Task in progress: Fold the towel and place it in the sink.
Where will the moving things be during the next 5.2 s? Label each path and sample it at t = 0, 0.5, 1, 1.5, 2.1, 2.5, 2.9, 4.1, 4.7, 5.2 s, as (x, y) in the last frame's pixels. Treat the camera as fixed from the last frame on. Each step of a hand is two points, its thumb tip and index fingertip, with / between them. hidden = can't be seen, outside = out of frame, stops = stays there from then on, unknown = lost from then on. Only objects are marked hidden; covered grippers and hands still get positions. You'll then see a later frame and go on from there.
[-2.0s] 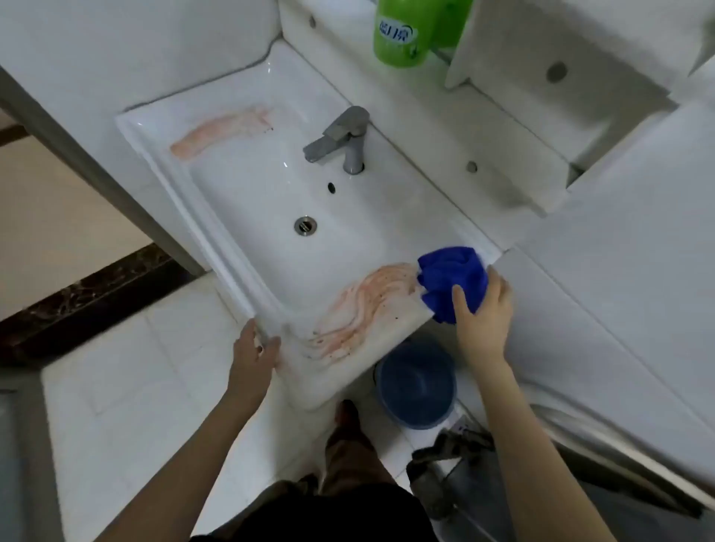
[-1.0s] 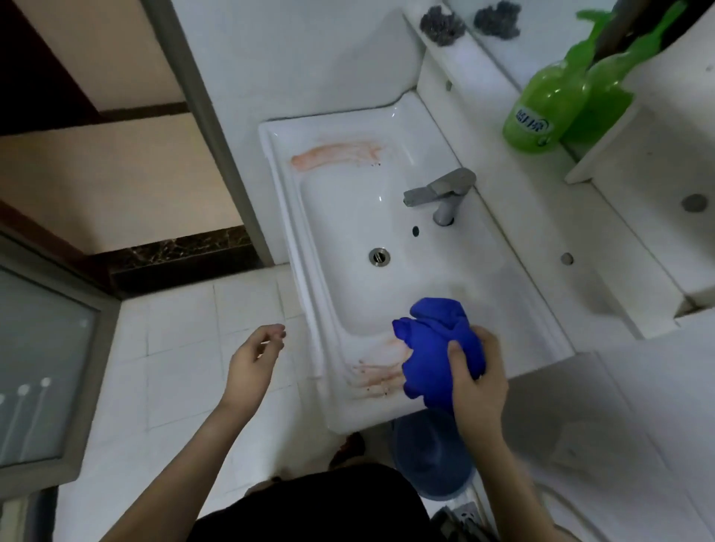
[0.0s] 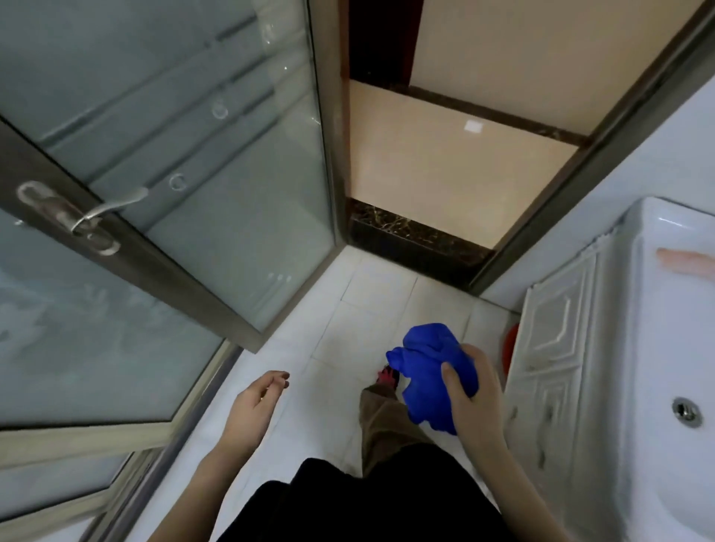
blue towel: (431, 372) (473, 205) (495, 163) (548, 209) (711, 312) outside outside (711, 402) (698, 415) (691, 417)
left hand: (280, 380)/(294, 381) (361, 190)/(366, 198) (417, 128)/(420, 136) (512, 149)/(512, 157) (672, 246)/(674, 252) outside/(714, 305) outside outside outside (668, 367)/(687, 378)
right hand: (445, 365)/(450, 348) (483, 201)/(487, 184) (504, 165)/(513, 156) (554, 221)/(575, 211) outside outside outside outside (702, 476)/outside (661, 437)/(671, 439)

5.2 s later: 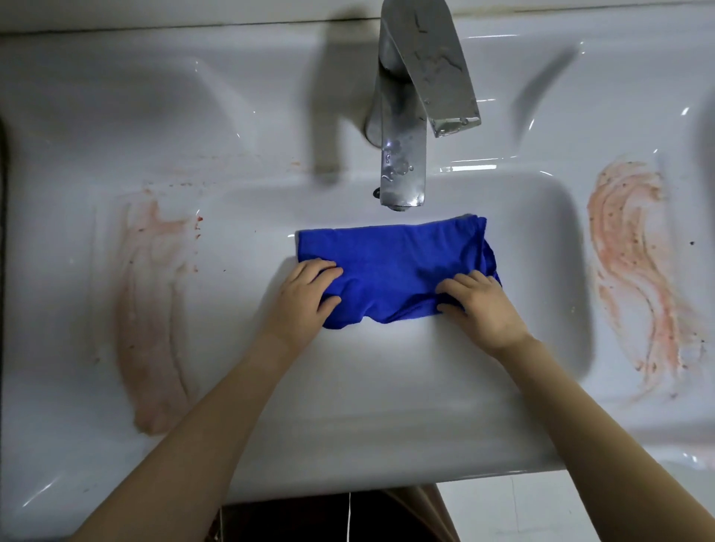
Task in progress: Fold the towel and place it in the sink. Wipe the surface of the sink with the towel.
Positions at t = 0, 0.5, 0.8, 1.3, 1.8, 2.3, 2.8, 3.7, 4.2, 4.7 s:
blue towel: (393, 269) (396, 275) (395, 279) (344, 274) (352, 280) (406, 278) (380, 279) (362, 298) (227, 341) (100, 203)
left hand: (332, 297)/(336, 271) (333, 282)/(309, 269) (325, 287)/(311, 273) (286, 291)/(279, 256) (285, 290)/(279, 259) (305, 289)/(307, 259) (306, 290)/(307, 260) (247, 306)/(259, 289) (98, 492)/(107, 469) (102, 484)/(120, 469)
right hand: (442, 306)/(440, 296) (465, 269)/(492, 252) (466, 272)/(485, 273) (351, 272)/(360, 251) (382, 270)/(399, 264) (438, 269)/(449, 258) (387, 282)/(391, 257) (361, 277)/(370, 281) (219, 324)/(230, 322) (80, 213)/(90, 174)

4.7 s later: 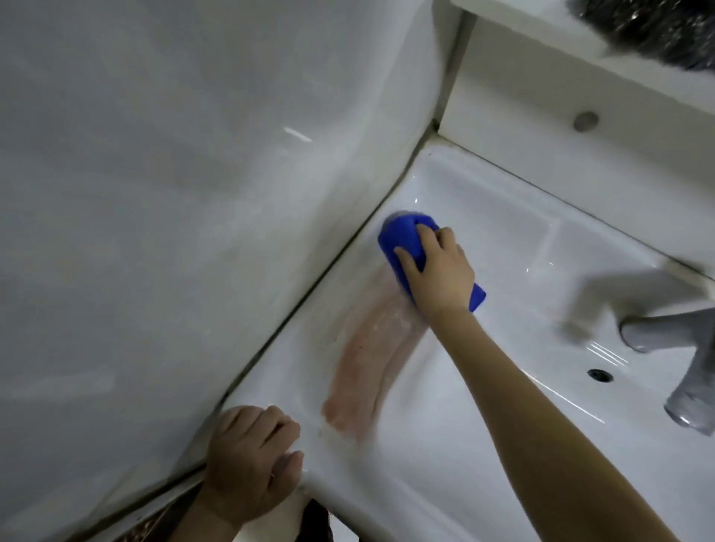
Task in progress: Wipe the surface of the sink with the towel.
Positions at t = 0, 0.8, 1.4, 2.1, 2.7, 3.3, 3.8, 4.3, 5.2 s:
blue towel: (416, 248) (427, 244) (354, 339) (411, 266) (304, 400) (357, 335) (357, 314) (327, 402) (444, 214)
left hand: (299, 436)/(293, 429) (299, 435)/(297, 432) (301, 438)/(295, 429) (292, 440)/(285, 427) (288, 448)/(272, 438) (287, 446)/(288, 428) (288, 433)/(286, 436) stops
right hand: (404, 247)/(422, 229) (415, 234)/(428, 223) (340, 349)/(350, 331) (398, 262)/(413, 257) (286, 408)/(300, 395) (348, 337)/(362, 317) (345, 323)/(359, 304) (315, 424)/(320, 397) (436, 219)/(449, 199)

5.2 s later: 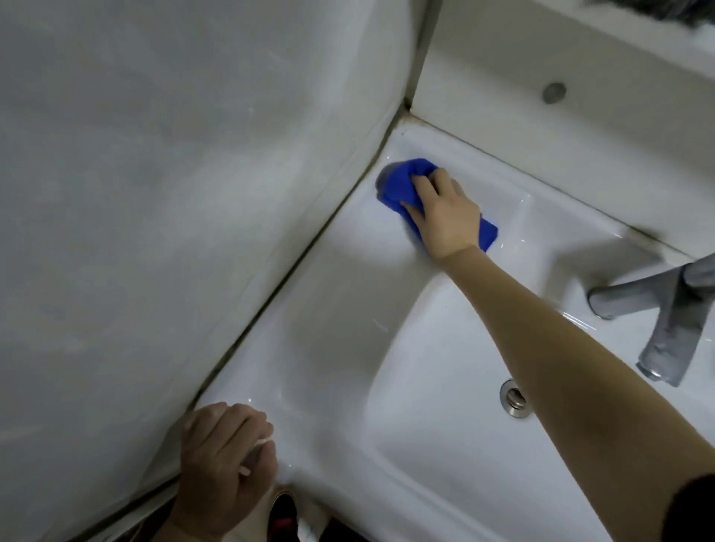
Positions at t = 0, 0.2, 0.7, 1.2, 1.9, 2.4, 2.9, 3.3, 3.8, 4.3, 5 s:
blue towel: (418, 196) (492, 222) (325, 327) (311, 383) outside outside outside (442, 536) outside outside outside
left hand: (269, 429)/(269, 433) (269, 428)/(270, 433) (265, 422)/(263, 430) (265, 422)/(259, 431) (263, 428)/(254, 441) (263, 429)/(255, 441) (263, 428)/(255, 435) (258, 423)/(253, 434) (259, 434)/(253, 437) outside outside
right hand: (410, 201)/(422, 181) (485, 229)/(497, 206) (313, 341)/(323, 321) (303, 397)/(314, 373) (478, 534)/outside (467, 540)/outside outside (425, 518)/outside outside outside outside

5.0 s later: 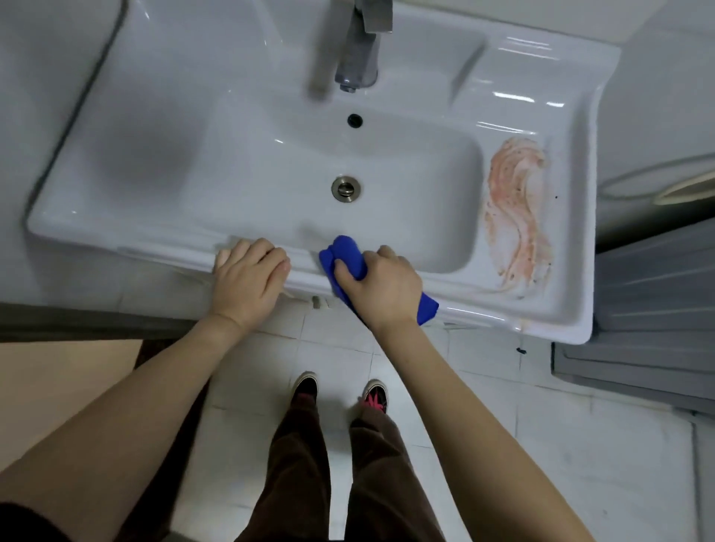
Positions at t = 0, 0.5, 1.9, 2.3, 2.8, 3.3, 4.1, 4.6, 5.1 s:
blue towel: (354, 270) (390, 275) (467, 290) (547, 309) (556, 287) (562, 264) (553, 225) (535, 284) (542, 289)
left hand: (281, 262)/(279, 267) (279, 261)/(276, 273) (281, 258)/(275, 269) (355, 255)/(350, 250) (476, 306)/(465, 311) (478, 291)/(472, 309) stops
right hand: (343, 265)/(367, 287) (382, 268)/(402, 289) (464, 281)/(478, 305) (544, 296)/(555, 326) (548, 279)/(564, 284) (559, 267)/(561, 256) (549, 222)/(561, 217) (534, 291)/(548, 283) (546, 299)/(560, 292)

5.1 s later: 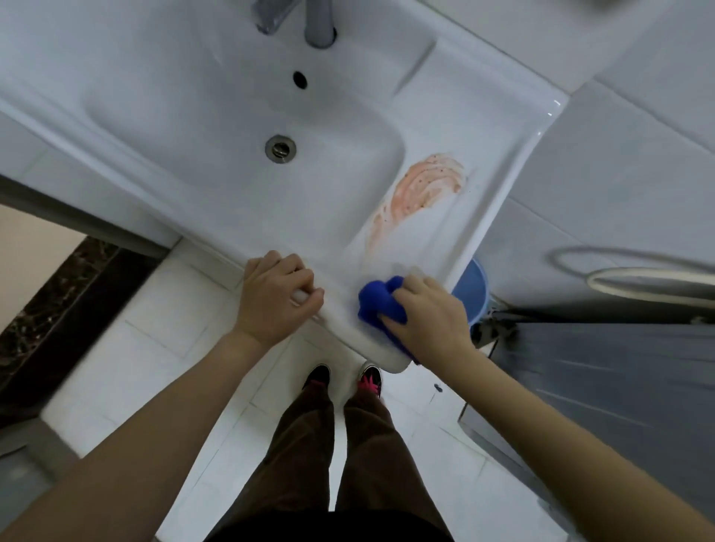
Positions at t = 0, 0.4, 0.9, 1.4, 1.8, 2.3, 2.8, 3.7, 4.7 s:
blue towel: (384, 307) (477, 178) (491, 155) (456, 203) (378, 216) (348, 254) (345, 261) (325, 240) (411, 194)
left hand: (316, 287)/(302, 297) (317, 286)/(302, 296) (310, 281)/(299, 291) (310, 280)/(300, 289) (306, 280)/(299, 288) (303, 279)/(301, 284) (306, 281)/(300, 287) (302, 274)/(297, 281) (300, 273)/(295, 282)
right hand: (382, 319)/(401, 318) (474, 175)/(488, 178) (488, 151)/(500, 150) (453, 197)/(470, 189) (366, 222)/(375, 207) (338, 267)/(348, 250) (334, 275)/(348, 263) (315, 246)/(327, 235) (402, 188)/(419, 182)

